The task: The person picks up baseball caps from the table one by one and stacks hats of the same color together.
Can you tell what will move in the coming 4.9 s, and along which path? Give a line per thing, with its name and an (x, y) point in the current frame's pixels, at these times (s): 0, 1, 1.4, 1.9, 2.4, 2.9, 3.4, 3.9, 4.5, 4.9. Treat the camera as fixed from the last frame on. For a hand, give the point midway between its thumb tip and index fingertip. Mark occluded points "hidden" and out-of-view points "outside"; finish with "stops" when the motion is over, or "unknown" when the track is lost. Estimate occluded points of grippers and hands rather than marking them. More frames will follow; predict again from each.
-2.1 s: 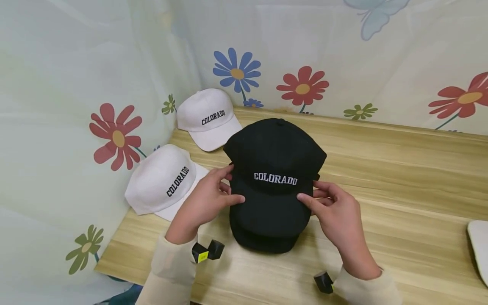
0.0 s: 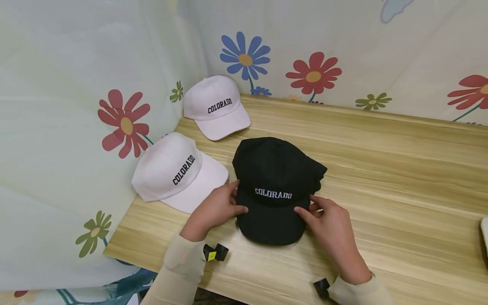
left hand: (248, 192) (237, 190) (220, 193) (200, 199) (188, 207) (182, 209) (178, 210) (175, 203) (169, 201) (164, 198)
right hand: (305, 201) (301, 208) (266, 212) (231, 198) (213, 181) (210, 175) (208, 175) (209, 173) (210, 176) (207, 177)

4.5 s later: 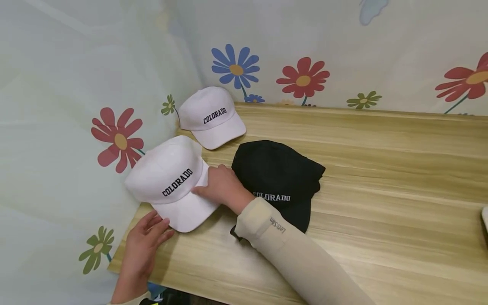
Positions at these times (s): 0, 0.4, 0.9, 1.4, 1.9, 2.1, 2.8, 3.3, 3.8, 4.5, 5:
white Colorado baseball cap: (171, 180) (167, 178) (167, 174) (175, 167) (197, 156) (206, 152) (243, 146) (273, 144) (308, 147) (359, 160) (382, 168)
left hand: (169, 211) (163, 209) (163, 205) (169, 200) (185, 190) (193, 186) (220, 179) (242, 177) (266, 177) (304, 184) (324, 191)
right hand: (207, 184) (204, 185) (211, 184) (221, 178) (242, 171) (251, 168) (283, 164) (312, 165) (342, 171) (385, 184) (405, 194)

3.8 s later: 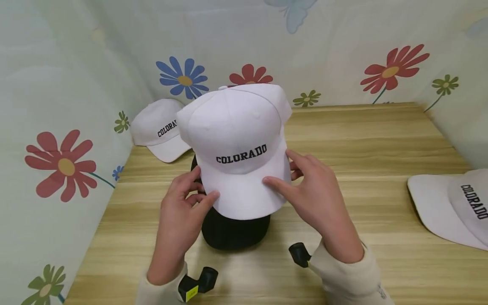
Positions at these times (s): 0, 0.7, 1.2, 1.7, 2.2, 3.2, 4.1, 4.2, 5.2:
white Colorado baseball cap: (238, 148) (280, 155) (300, 160) (317, 166) (327, 171) (326, 178) (323, 187) (322, 187) (319, 191)
left hand: (214, 180) (248, 181) (267, 185) (285, 194) (298, 199) (303, 204) (306, 219) (307, 220) (308, 224)
right hand: (277, 165) (313, 172) (330, 178) (346, 183) (354, 189) (349, 197) (346, 203) (345, 204) (344, 208)

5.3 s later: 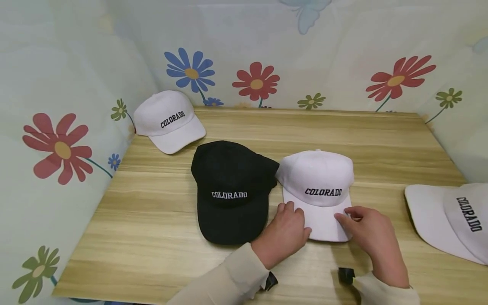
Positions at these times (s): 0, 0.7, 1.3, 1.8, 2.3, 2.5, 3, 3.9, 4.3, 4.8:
white Colorado baseball cap: (319, 192) (313, 181) stops
left hand: (304, 224) (303, 212) (287, 199) (260, 179) (237, 166) (226, 159) (202, 146) (177, 140) (171, 138) (167, 138)
right hand: (340, 211) (318, 197) (285, 175) (260, 155) (246, 142) (243, 137) (234, 128) (227, 122) (224, 121) (215, 123)

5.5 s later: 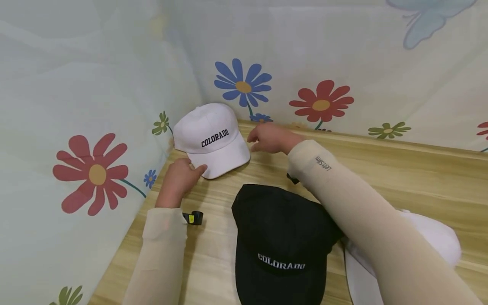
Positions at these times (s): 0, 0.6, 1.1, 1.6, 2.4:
white Colorado baseball cap: (211, 139) (211, 139) (214, 141) (212, 143) (219, 119)
left hand: (205, 167) (211, 167) (205, 160) (204, 160) (209, 143)
right hand: (253, 146) (246, 142) (247, 142) (245, 148) (253, 127)

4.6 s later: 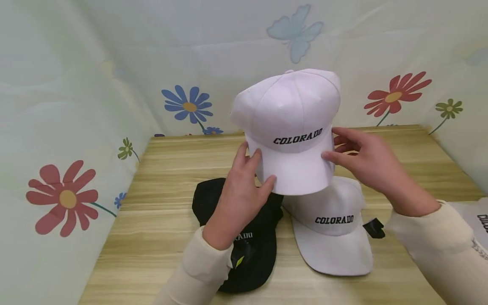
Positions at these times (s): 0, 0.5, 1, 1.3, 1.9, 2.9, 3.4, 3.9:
white Colorado baseball cap: (291, 131) (319, 153) (335, 179) (337, 190) (334, 215) (333, 222) stops
left hand: (272, 164) (296, 183) (312, 204) (316, 213) (315, 237) (314, 245) (316, 242) (349, 252)
right hand: (325, 142) (354, 163) (368, 190) (370, 200) (366, 226) (362, 231) (372, 234) (401, 244)

